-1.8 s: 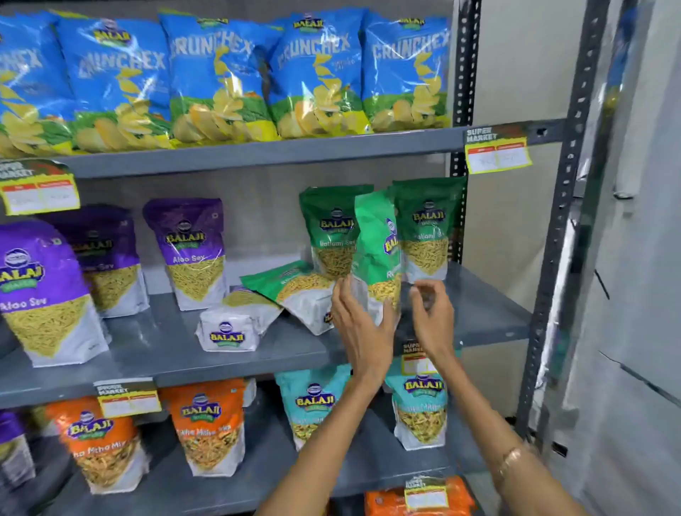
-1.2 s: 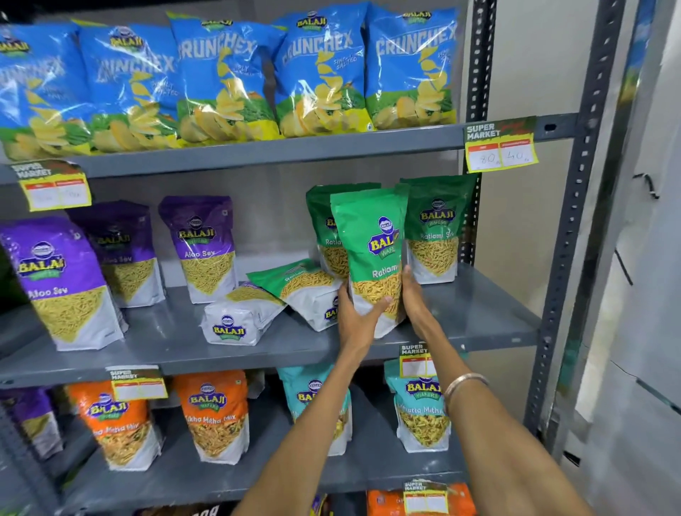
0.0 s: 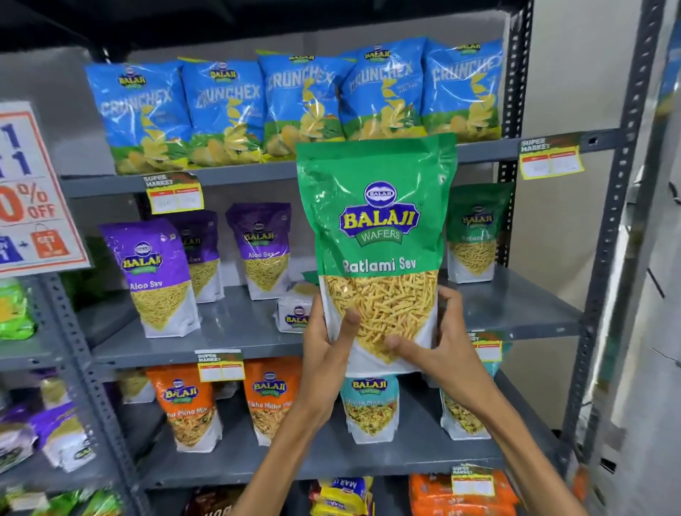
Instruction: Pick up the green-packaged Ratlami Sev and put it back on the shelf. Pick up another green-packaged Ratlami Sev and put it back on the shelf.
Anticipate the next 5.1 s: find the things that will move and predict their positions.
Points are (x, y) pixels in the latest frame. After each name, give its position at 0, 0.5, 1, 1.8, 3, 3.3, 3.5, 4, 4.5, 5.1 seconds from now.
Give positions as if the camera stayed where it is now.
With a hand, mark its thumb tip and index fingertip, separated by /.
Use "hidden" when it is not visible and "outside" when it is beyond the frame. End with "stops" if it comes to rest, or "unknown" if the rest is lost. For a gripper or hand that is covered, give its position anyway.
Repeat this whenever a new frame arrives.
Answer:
green Ratlami Sev pouch: (379, 253) (483, 257) (503, 244) stops
green Ratlami Sev pouch: (358, 288) (358, 288) (358, 288) (363, 288) (362, 227) (365, 234) (383, 255) (410, 256) stops
purple Aloo Sev pouch: (297, 307) (297, 307) (297, 307) (297, 307) (297, 307) (297, 307) (297, 307) (297, 307) (297, 307) (311, 304)
left hand: (363, 307)/(344, 275) (491, 309)/(465, 274) (506, 286)/(479, 259) (364, 280)/(357, 294) (341, 314)/(333, 279) (346, 323)/(336, 285) (367, 336)/(355, 299) (405, 307)/(394, 281) (404, 302)/(390, 276) (288, 283)/(281, 290)
right hand: (385, 340)/(422, 291) (492, 304)/(508, 281) (506, 288)/(525, 264) (378, 266)/(385, 285) (383, 293)/(404, 263) (385, 300)/(407, 269) (401, 314)/(420, 286) (427, 290)/(438, 273) (423, 288)/(435, 272) (328, 281)/(334, 304)

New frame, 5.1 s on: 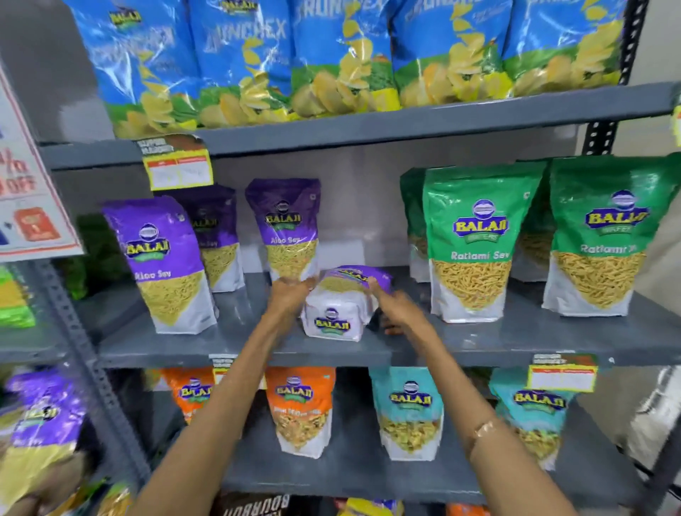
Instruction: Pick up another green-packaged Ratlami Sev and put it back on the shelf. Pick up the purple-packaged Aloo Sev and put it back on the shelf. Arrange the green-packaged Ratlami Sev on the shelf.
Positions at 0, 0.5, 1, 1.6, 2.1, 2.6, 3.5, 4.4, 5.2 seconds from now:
purple Aloo Sev pouch: (343, 301) (351, 294) (323, 262) (300, 255) (281, 268) (280, 259) (267, 262) stops
left hand: (318, 278)/(309, 286) (332, 308)/(335, 302) (293, 343)/(280, 302) (256, 377)/(232, 309) (267, 335)/(249, 298) (264, 313)/(251, 289) (258, 324)/(252, 296) (262, 312)/(244, 287) (468, 312)/(445, 281)
right hand: (367, 278)/(374, 305) (345, 295)/(352, 299) (323, 328)/(353, 294) (294, 368)/(331, 307) (291, 318)/(310, 293) (285, 303)/(307, 292) (260, 323)/(287, 294) (315, 318)/(317, 311) (472, 303)/(493, 282)

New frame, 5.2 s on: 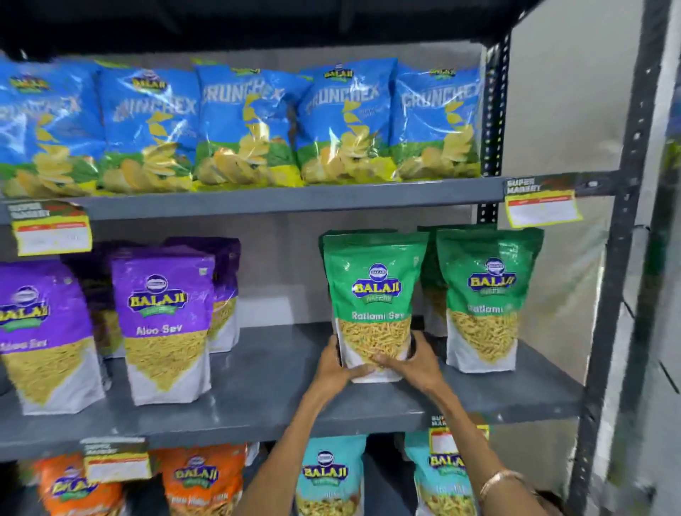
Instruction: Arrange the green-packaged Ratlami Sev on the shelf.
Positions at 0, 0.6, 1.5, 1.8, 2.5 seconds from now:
green Ratlami Sev pouch: (375, 305) (366, 307) (360, 308) stops
left hand: (374, 373)/(355, 341) (370, 375)/(346, 345) (468, 351)/(450, 319) (501, 362)/(452, 334) (495, 367)/(460, 336)
right hand: (377, 363)/(398, 341) (371, 373)/(387, 340) (483, 331)/(524, 316) (480, 346)/(504, 328) (485, 347)/(503, 324)

